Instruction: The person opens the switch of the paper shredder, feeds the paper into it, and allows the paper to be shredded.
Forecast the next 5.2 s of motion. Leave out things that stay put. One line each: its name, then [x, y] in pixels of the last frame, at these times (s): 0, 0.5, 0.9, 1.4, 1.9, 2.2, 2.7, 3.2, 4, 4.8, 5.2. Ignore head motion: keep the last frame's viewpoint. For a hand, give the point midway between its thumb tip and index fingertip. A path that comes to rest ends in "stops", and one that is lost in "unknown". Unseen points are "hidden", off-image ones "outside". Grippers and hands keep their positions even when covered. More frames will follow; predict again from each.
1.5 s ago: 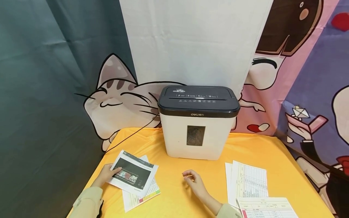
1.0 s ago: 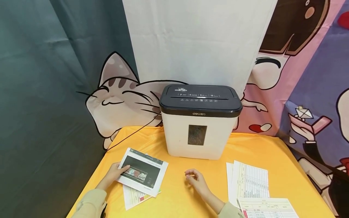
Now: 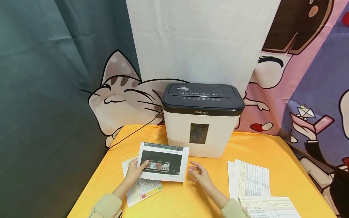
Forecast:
paper sheet with black printed image: [163, 162] [173, 162] [182, 160] [188, 159] [192, 157] [193, 155] [196, 152] [196, 147] [195, 140] [201, 110] [203, 94]
left hand: [147, 161] [157, 162] [165, 160] [172, 159] [175, 157] [176, 156] [177, 152] [177, 148] [171, 144] [174, 111] [173, 95]
right hand: [189, 167] [191, 164] [195, 163] [200, 162] [204, 160] [206, 159] [208, 156] [211, 152] [219, 142] [229, 117] [233, 96]

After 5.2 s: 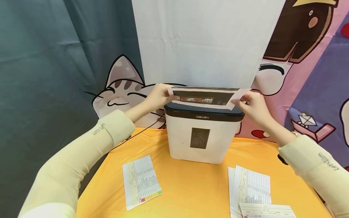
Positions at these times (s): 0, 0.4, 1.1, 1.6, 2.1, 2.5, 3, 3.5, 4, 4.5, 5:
paper sheet with black printed image: [204, 98] [208, 90] [206, 87] [206, 89] [205, 90] [205, 93] [204, 94] [204, 96] [204, 99] hidden hidden
left hand: [175, 99] [183, 89] [183, 85] [181, 91] [183, 92] [184, 92] [181, 91] [182, 92] [185, 93] [185, 95] [182, 99]
right hand: [233, 102] [233, 95] [232, 93] [231, 96] [233, 93] [232, 98] [232, 96] [230, 99] [228, 100] [227, 100] [228, 103]

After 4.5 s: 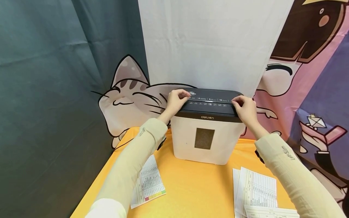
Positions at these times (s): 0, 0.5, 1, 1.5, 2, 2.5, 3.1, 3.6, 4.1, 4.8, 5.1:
left hand: [190, 96] [187, 99] [177, 104] [170, 117] [164, 132] [157, 141] [146, 151] [142, 159] [143, 164] [140, 165] [137, 168]
right hand: [233, 101] [233, 103] [238, 107] [241, 117] [229, 142] [219, 155] [201, 163] [181, 175] [174, 182] [177, 181] [180, 181]

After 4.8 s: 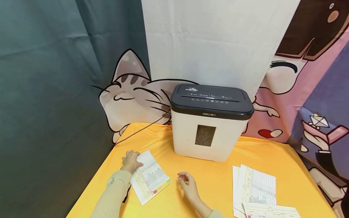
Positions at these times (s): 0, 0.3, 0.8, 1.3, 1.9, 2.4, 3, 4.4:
printed form with red, yellow and green edge: [148, 177] [148, 177] [148, 176] [150, 172] [161, 166] [166, 165] [178, 167] [195, 161]
left hand: [140, 161] [137, 164] [138, 165] [138, 165] [147, 160] [152, 159] [163, 161] [175, 158]
right hand: [178, 178] [180, 177] [181, 178] [184, 178] [186, 175] [189, 173] [192, 171] [213, 164]

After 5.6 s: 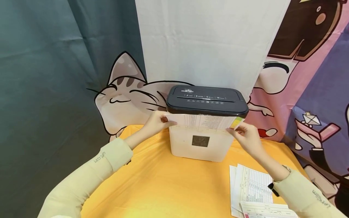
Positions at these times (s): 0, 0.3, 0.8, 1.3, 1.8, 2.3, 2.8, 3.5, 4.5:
printed form with red, yellow and green edge: [202, 124] [204, 115] [208, 94] [209, 87] [210, 85] [209, 86] [209, 87] [209, 91] [208, 96]
left hand: [174, 125] [176, 115] [182, 89] [185, 83] [183, 82] [184, 83] [183, 86] [183, 88] [186, 90]
right hand: [228, 130] [233, 119] [238, 98] [238, 89] [237, 91] [237, 92] [237, 92] [235, 88] [232, 96]

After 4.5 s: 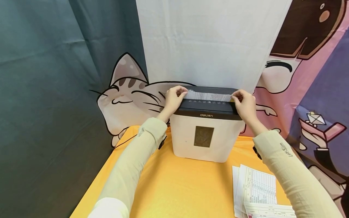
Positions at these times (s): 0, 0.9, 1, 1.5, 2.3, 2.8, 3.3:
left hand: [187, 91] [188, 93] [188, 93] [188, 94] [185, 103] [187, 115] [194, 135]
right hand: [233, 95] [231, 99] [231, 99] [232, 100] [235, 106] [239, 118] [252, 139]

